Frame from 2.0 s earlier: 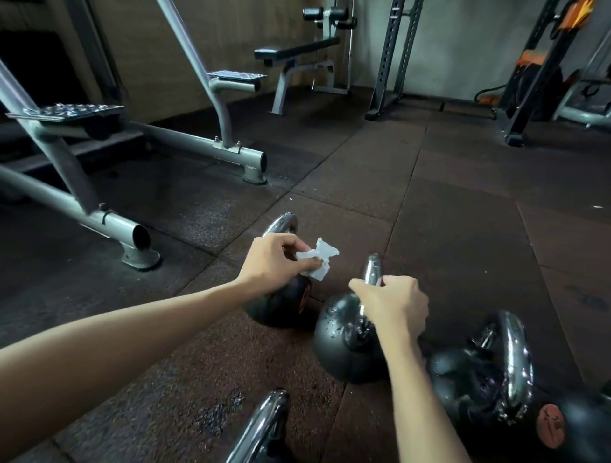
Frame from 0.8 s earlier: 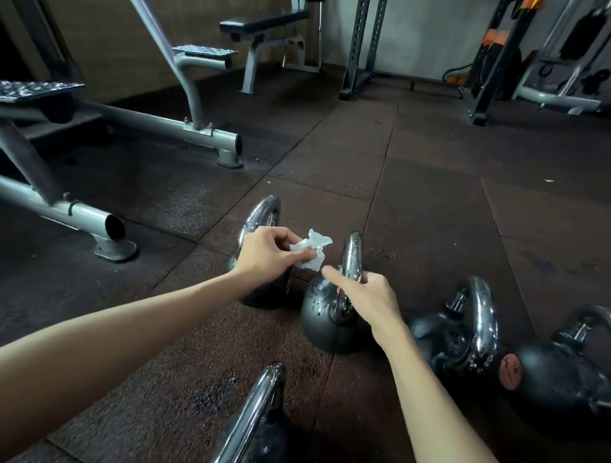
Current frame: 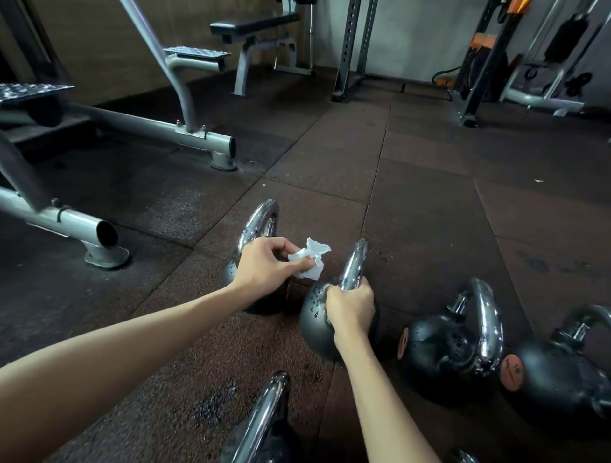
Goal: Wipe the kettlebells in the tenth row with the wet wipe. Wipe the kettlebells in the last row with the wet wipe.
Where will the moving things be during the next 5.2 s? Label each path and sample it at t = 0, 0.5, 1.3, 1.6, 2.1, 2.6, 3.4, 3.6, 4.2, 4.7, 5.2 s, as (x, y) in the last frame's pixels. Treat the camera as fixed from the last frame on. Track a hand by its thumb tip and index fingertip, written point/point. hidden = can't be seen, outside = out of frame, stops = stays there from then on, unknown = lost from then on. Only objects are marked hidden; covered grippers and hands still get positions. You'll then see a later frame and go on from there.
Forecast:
white wet wipe: (311, 259) (323, 258) (396, 194) (351, 199) (275, 197) (267, 197) (255, 205) (230, 221) (223, 224) (211, 227) (227, 228)
black kettlebell with chrome handle: (257, 269) (257, 269) (257, 269) (257, 269) (257, 268) (251, 267) (247, 266) (242, 272) (229, 275) (228, 281) (220, 279)
left hand: (316, 260)/(302, 262) (330, 259)/(316, 261) (392, 191)/(385, 201) (339, 172)/(316, 188) (263, 235)/(242, 237) (247, 239)/(236, 241) (245, 251)/(242, 248) (238, 257)/(235, 254) (217, 269)/(214, 269) (212, 270)/(202, 276) (198, 282)/(203, 273)
right hand: (328, 287)/(337, 279) (332, 292)/(383, 245) (405, 197)/(400, 181) (355, 203)/(358, 186) (285, 198)/(280, 188) (273, 199)/(269, 189) (259, 206)/(257, 193) (236, 222)/(231, 207) (223, 228)/(224, 215) (215, 229)/(217, 218) (232, 228)/(231, 223)

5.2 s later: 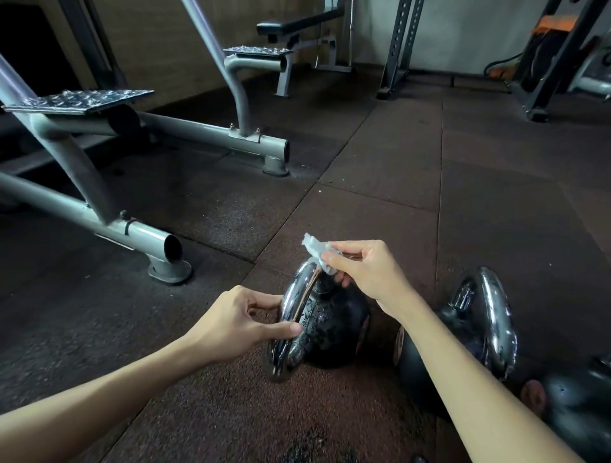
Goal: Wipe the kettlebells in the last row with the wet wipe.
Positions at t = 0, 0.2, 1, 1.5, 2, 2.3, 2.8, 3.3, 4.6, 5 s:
white wet wipe: (320, 253) (330, 265) (380, 227) (353, 225) (328, 237) (341, 244) (351, 236) (341, 260) (296, 286) (346, 274)
black kettlebell with chrome handle: (322, 320) (322, 320) (344, 296) (341, 294) (341, 294) (341, 294) (344, 289) (345, 289) (341, 301) (351, 299)
left hand: (303, 328)/(303, 313) (303, 328)/(305, 313) (375, 246)/(345, 259) (359, 239)/(352, 208) (330, 239)/(324, 225) (347, 248)/(345, 232) (356, 240)/(359, 227) (336, 271)/(339, 249) (302, 296)/(296, 275) (344, 293)/(346, 256)
right hand: (327, 254)/(323, 247) (333, 268)/(327, 268) (384, 223)/(392, 222) (353, 224)/(354, 225) (370, 240)/(356, 213) (365, 243)/(346, 228) (372, 231)/(356, 217) (372, 225)/(359, 213) (340, 259)/(334, 230) (342, 286)/(338, 263)

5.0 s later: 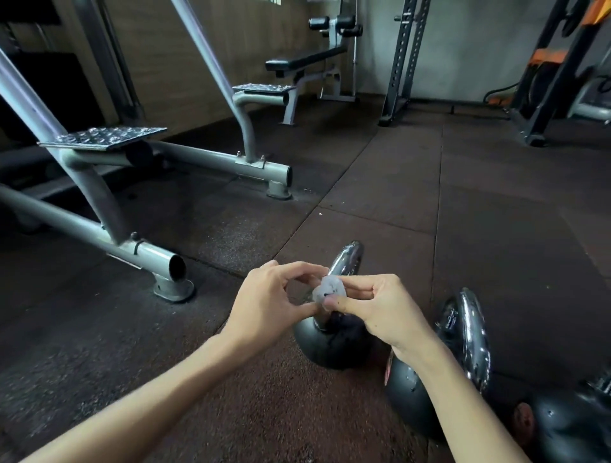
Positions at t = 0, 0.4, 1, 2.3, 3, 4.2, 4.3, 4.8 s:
white wet wipe: (329, 291) (386, 276) (351, 271) (303, 240) (267, 293) (312, 256) (313, 254) (298, 262)
black kettlebell with chrome handle: (334, 315) (344, 312) (331, 306) (307, 305) (306, 301) stops
left hand: (328, 309)/(329, 274) (360, 259)/(337, 262) (324, 262)/(322, 254) (288, 259)/(292, 256) (283, 258)/(284, 255) (288, 256)/(291, 253) (286, 257)/(289, 254) (283, 256)/(285, 254)
right hand: (326, 302)/(323, 281) (379, 275)/(385, 270) (348, 274)/(350, 267) (301, 242)/(311, 232) (260, 294)/(268, 283) (312, 256)/(317, 258) (314, 254)/(318, 253) (296, 262)/(299, 256)

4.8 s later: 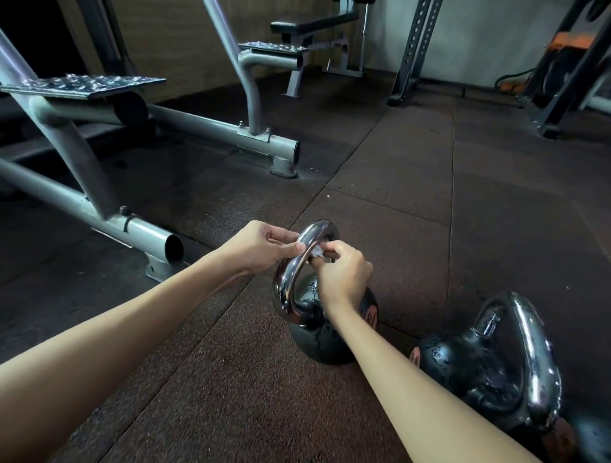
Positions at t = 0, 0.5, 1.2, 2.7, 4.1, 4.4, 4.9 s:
white wet wipe: (318, 252) (302, 266) (299, 295) (347, 256) (305, 286) (322, 281) (328, 266)
black kettlebell with chrome handle: (325, 299) (323, 298) (320, 301) (365, 320) (329, 316) (338, 310) (339, 305)
left hand: (304, 245)/(304, 242) (299, 242)/(301, 243) (297, 244)/(297, 243) (352, 253)/(348, 262) (309, 279)/(309, 285) (322, 276)/(325, 279) (328, 265)/(330, 263)
right hand: (315, 252)/(319, 245) (294, 263)/(301, 262) (299, 298)/(296, 284) (368, 281)/(396, 248) (322, 315)/(327, 320) (331, 283)/(332, 293) (363, 288)/(357, 214)

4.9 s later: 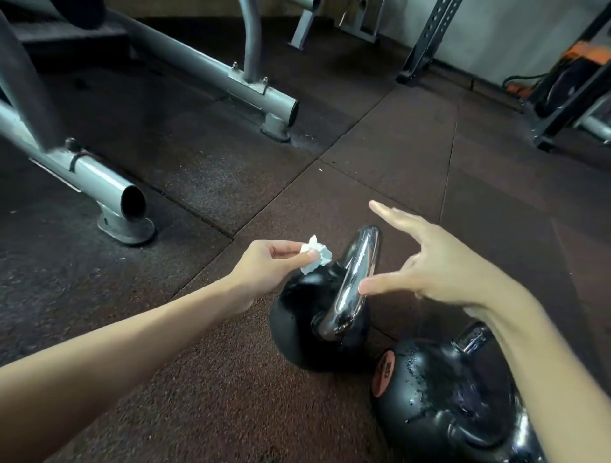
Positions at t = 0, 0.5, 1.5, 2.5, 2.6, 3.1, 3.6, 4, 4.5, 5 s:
white wet wipe: (315, 255) (344, 257) (385, 260) (404, 292) (400, 304) (378, 348) (354, 353) (367, 352) (386, 351) (382, 345)
black kettlebell with chrome handle: (323, 307) (329, 311) (345, 320) (353, 335) (353, 333) (359, 326) (362, 330) stops
left hand: (316, 254)/(317, 252) (350, 261)/(347, 248) (388, 264)/(391, 250) (409, 304)/(403, 286) (407, 319)/(402, 304) (374, 351)/(385, 342) (352, 347)/(363, 336) (385, 351)/(389, 348) (394, 345)/(399, 341) (397, 336)/(403, 337)
right hand: (356, 294)/(361, 203) (376, 309)/(361, 245) (404, 343)/(393, 274) (420, 358)/(411, 260) (420, 356)/(412, 257) (422, 357)/(414, 263) (435, 372)/(421, 277) (429, 371)/(415, 272) (441, 379)/(425, 280) (429, 376)/(415, 274)

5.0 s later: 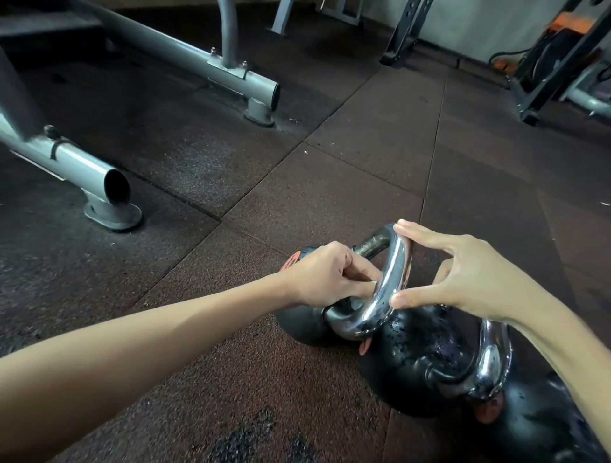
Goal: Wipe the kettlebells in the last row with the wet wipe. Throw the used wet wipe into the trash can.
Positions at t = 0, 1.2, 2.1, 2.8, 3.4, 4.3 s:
white wet wipe: (360, 300) (379, 248) (238, 193) hidden hidden hidden
black kettlebell with chrome handle: (339, 288) (339, 292) (309, 260) (309, 260) (309, 260) hidden
left hand: (373, 290)/(380, 291) (383, 252)/(384, 248) (239, 182)/(236, 197) unknown
right hand: (396, 313)/(385, 228) (397, 319)/(389, 232) (257, 210)/(258, 149) unknown

